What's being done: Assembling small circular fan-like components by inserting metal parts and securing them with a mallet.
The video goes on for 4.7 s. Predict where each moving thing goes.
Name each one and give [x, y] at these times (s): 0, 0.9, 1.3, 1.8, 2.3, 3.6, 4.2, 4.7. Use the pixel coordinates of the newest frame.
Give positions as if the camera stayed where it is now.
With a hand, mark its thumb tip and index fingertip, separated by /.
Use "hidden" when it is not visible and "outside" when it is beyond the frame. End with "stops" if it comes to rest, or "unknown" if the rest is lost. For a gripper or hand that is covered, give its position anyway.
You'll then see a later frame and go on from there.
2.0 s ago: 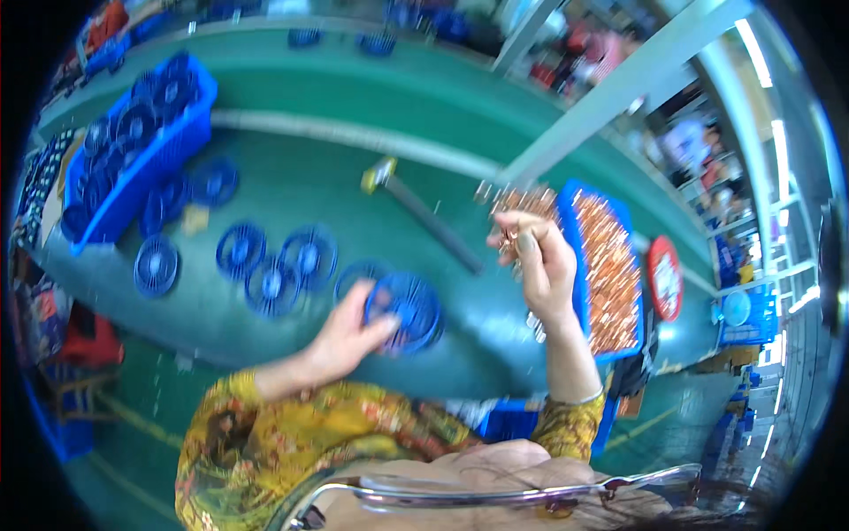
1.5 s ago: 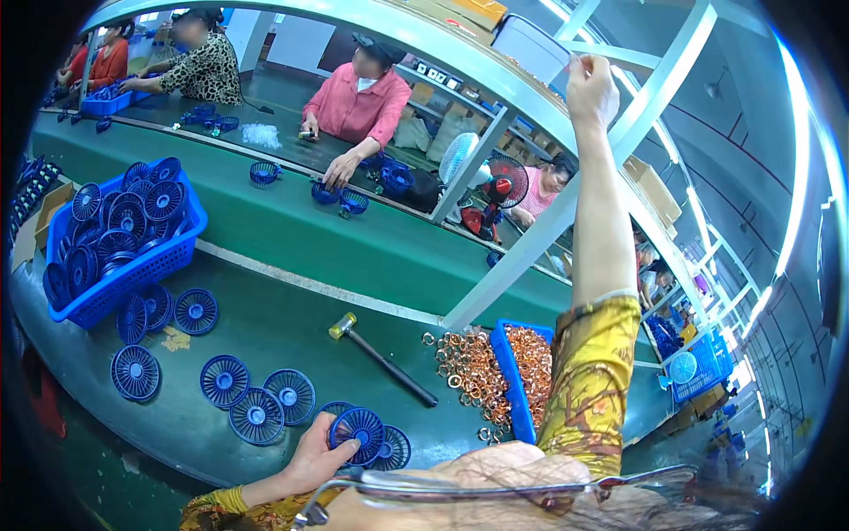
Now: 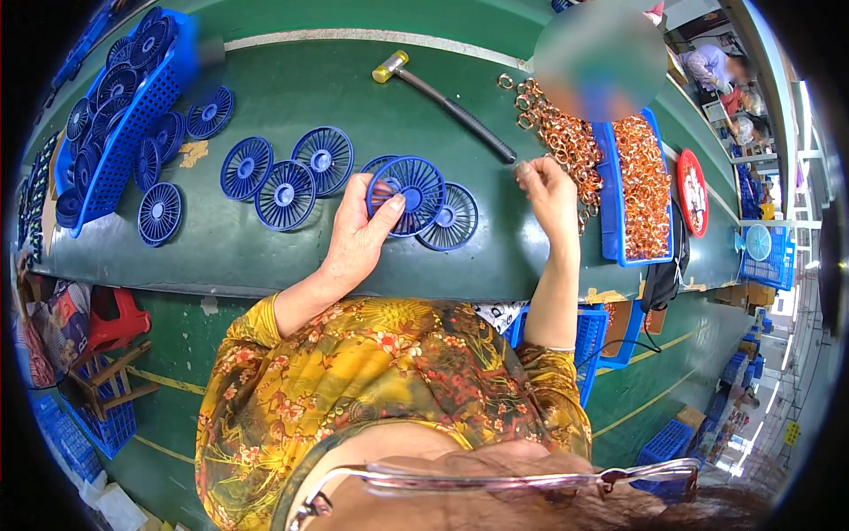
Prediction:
yellow-faced mallet with black handle: [448, 108] [448, 108] [448, 108] [448, 108] [448, 108] [546, 266] [572, 263] [499, 248]
round blue fan grille: [405, 195] [437, 215] [435, 216] [446, 213] [455, 247] [521, 228] stops
small copper ring: hidden [484, 224] [444, 214] [457, 215] [460, 246] hidden hidden hidden
left hand: [398, 198]/[389, 190] [414, 200]/[416, 199] [426, 218]/[421, 198] [438, 224]/[430, 189] [461, 247]/[461, 212] [512, 247]/[522, 174] [439, 244]/[481, 164] [441, 247]/[462, 150]
right hand: [523, 165]/[526, 171] [471, 239]/[486, 232] [441, 234]/[446, 226] [447, 226]/[464, 204] [477, 197]/[473, 180] [561, 323]/[565, 297] [571, 326]/[572, 299] [512, 315]/[512, 288]

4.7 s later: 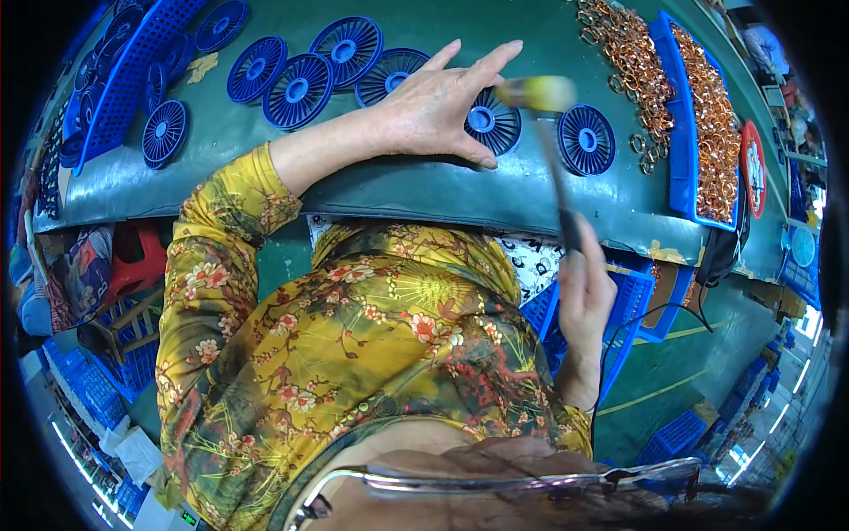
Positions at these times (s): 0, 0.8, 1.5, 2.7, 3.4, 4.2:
yellow-faced mallet with black handle: [557, 170] [514, 153] [486, 112] [523, 87] stops
round blue fan grille: [484, 122] [527, 109] stops
round blue fan grille: [345, 52] [345, 52] [345, 52] [436, 75] [456, 129] [443, 146]
small copper ring: hidden hidden hidden [448, 88] [472, 135] [455, 151]
left hand: [486, 162]/[515, 47] [422, 126]/[440, 7] [386, 135]/[387, 6] [444, 94]/[429, 94] [448, 137]/[440, 96] [435, 146]/[432, 110]
right hand: [566, 256]/[568, 223] [557, 229]/[556, 196] [539, 178]/[537, 149] [458, 105]/[455, 99] [461, 156]/[474, 148] [454, 166]/[463, 132]

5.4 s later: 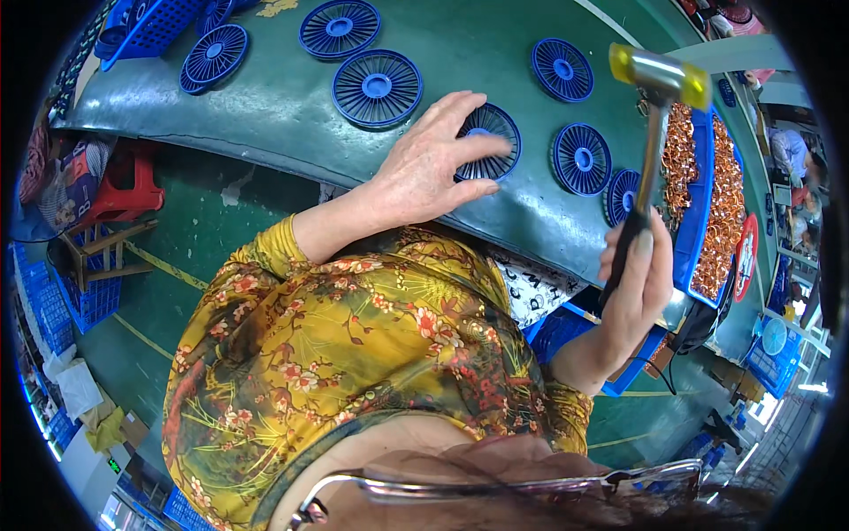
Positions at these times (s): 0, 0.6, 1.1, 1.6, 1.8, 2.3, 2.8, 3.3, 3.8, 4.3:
yellow-faced mallet with black handle: [647, 173] [522, 190] [492, 186] [452, 150] [485, 144] [497, 84] [561, 145] [536, 174] outside [602, 87]
round blue fan grille: [624, 199] [624, 199] [624, 199] [624, 199] [624, 199] [624, 199] [624, 199] [624, 199] outside outside
round blue fan grille: [581, 158] [581, 158] [581, 158] [581, 158] [581, 158] [581, 158] [581, 158] [581, 158] outside outside
round blue fan grille: [562, 69] [562, 69] [562, 69] [562, 69] [562, 69] [562, 69] [562, 69] [562, 69] outside hidden
round blue fan grille: [483, 143] [488, 140] [496, 139] [515, 127] stops
round blue fan grille: [377, 88] [377, 88] [390, 98] [421, 113] [490, 47] [490, 47] [490, 47] [490, 47] outside hidden
round blue fan grille: [340, 28] [340, 28] [340, 28] [340, 28] [340, 28] [366, 67] [361, 74] [385, 96] outside outside
left hand: [488, 188]/[502, 139] [491, 183]/[491, 81] [411, 134]/[393, 44] [435, 157]/[408, 43] [411, 123]/[367, 21] [389, 107]/[362, 6] [394, 111]/[350, 11] [398, 152]/[401, 55] [509, 15]/outside [487, 128]/[533, 109]
right hand: [637, 234]/[634, 202] [544, 243]/[549, 200] [532, 239]/[529, 203] [521, 202]/[519, 156] [522, 204]/[517, 160] [526, 152]/[526, 112] [563, 195]/[579, 175] [549, 211]/[574, 208] outside [610, 120]/[625, 130]

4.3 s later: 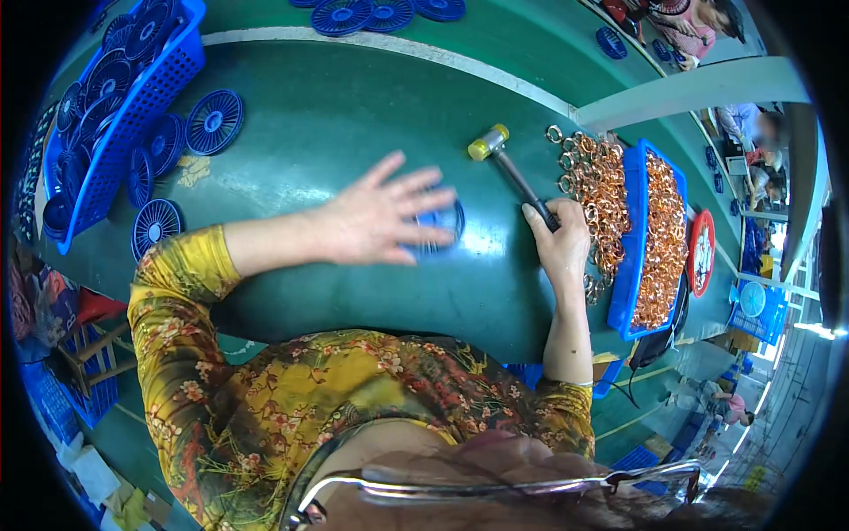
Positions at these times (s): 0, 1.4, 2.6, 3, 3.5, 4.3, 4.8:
yellow-faced mallet with black handle: [517, 179] [529, 197] stops
round blue fan grille: [141, 175] [253, 206] [399, 309] [413, 343] [418, 307] [403, 277] [424, 325]
small copper ring: hidden [479, 232] [416, 265] [424, 304] [433, 272] [404, 255] hidden
left hand: [409, 258]/[447, 233] [270, 200]/[259, 182] [392, 246]/[405, 230] [407, 266]/[426, 270] [411, 259]/[418, 242] [389, 240]/[392, 221] [403, 283]/[413, 253]
right hand: [531, 205]/[548, 207] [472, 246]/[480, 241] [410, 279]/[423, 260] [419, 322]/[420, 292] [431, 285]/[440, 290] [409, 266]/[417, 260] [418, 306]/[403, 284]

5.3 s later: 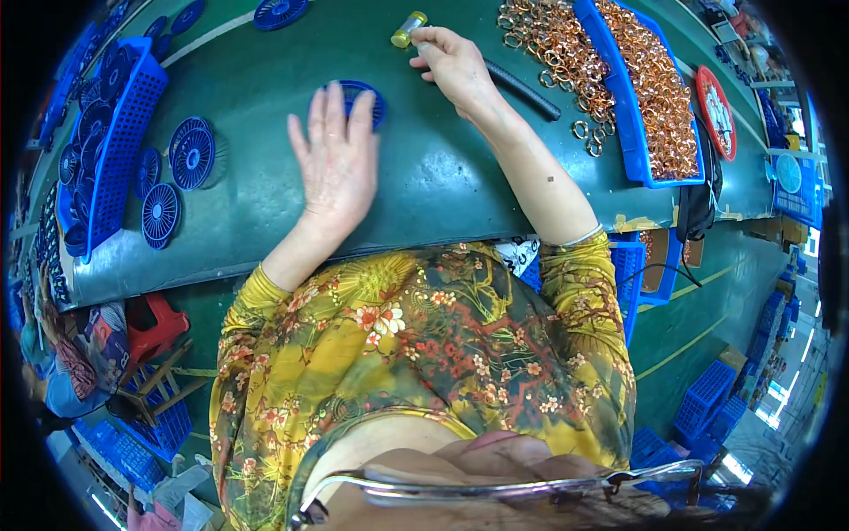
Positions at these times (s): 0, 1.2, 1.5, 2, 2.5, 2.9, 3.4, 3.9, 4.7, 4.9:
round blue fan grille: [353, 106] [325, 122] stops
round blue fan grille: [192, 158] [192, 158] [185, 162] [366, 128] [363, 127] [362, 130] [365, 134] [368, 139] [378, 134] [360, 128]
small copper ring: hidden hidden [507, 108] [397, 140] [378, 132] [374, 132] [373, 136] [377, 142] [381, 147] [386, 156]
left hand: [370, 139]/[371, 93] [218, 167]/[175, 149] [198, 163]/[184, 152] [320, 119]/[359, 113] [364, 151]/[354, 122] [362, 148]/[349, 128] [365, 152]/[351, 131] [368, 156]/[350, 124] [386, 155]/[387, 121] [377, 157]/[378, 140]
right hand: [417, 45]/[409, 36] [535, 106]/[541, 107] [508, 119]/[511, 116] [404, 155]/[400, 145] [380, 147]/[380, 137] [379, 148]/[377, 137] [378, 151]/[378, 142] [382, 158]/[382, 149] [387, 163]/[392, 152] [386, 173]/[396, 167]

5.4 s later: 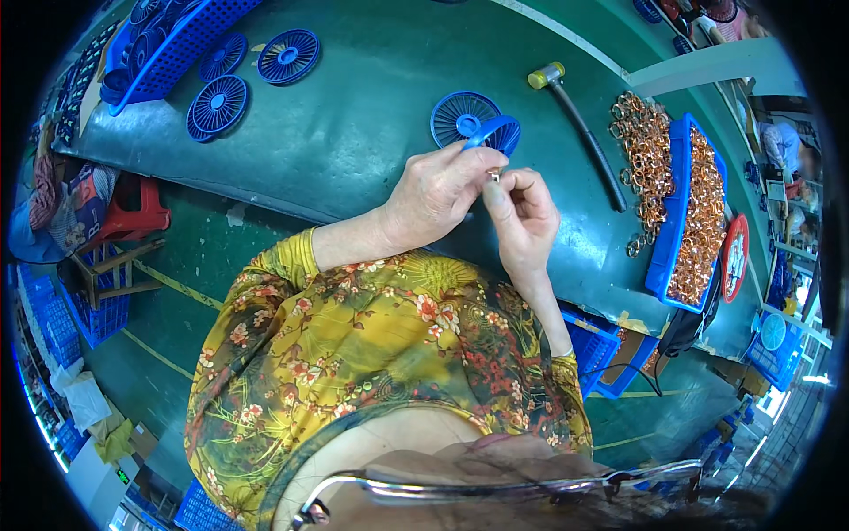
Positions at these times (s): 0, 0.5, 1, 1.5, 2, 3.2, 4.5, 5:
round blue fan grille: [492, 141] [496, 168] [493, 161] [505, 149] [500, 142] [466, 197] [411, 89] [400, 87]
small copper ring: [494, 175] [510, 178] [515, 165] [512, 164] [505, 153] hidden hidden hidden
left hand: [481, 173]/[500, 160] [476, 139]/[488, 136] [479, 152]/[486, 123] [485, 143]/[491, 103] [482, 165]/[472, 133] [470, 177]/[480, 158] [411, 115]/[420, 81] [309, 59]/[281, 36]
right hand: [487, 184]/[497, 186] [501, 194]/[512, 191] [503, 185]/[511, 175] [502, 182]/[511, 176] [494, 171]/[506, 154] [465, 213]/[485, 184] [633, 132]/[633, 139] [575, 167]/[583, 167]

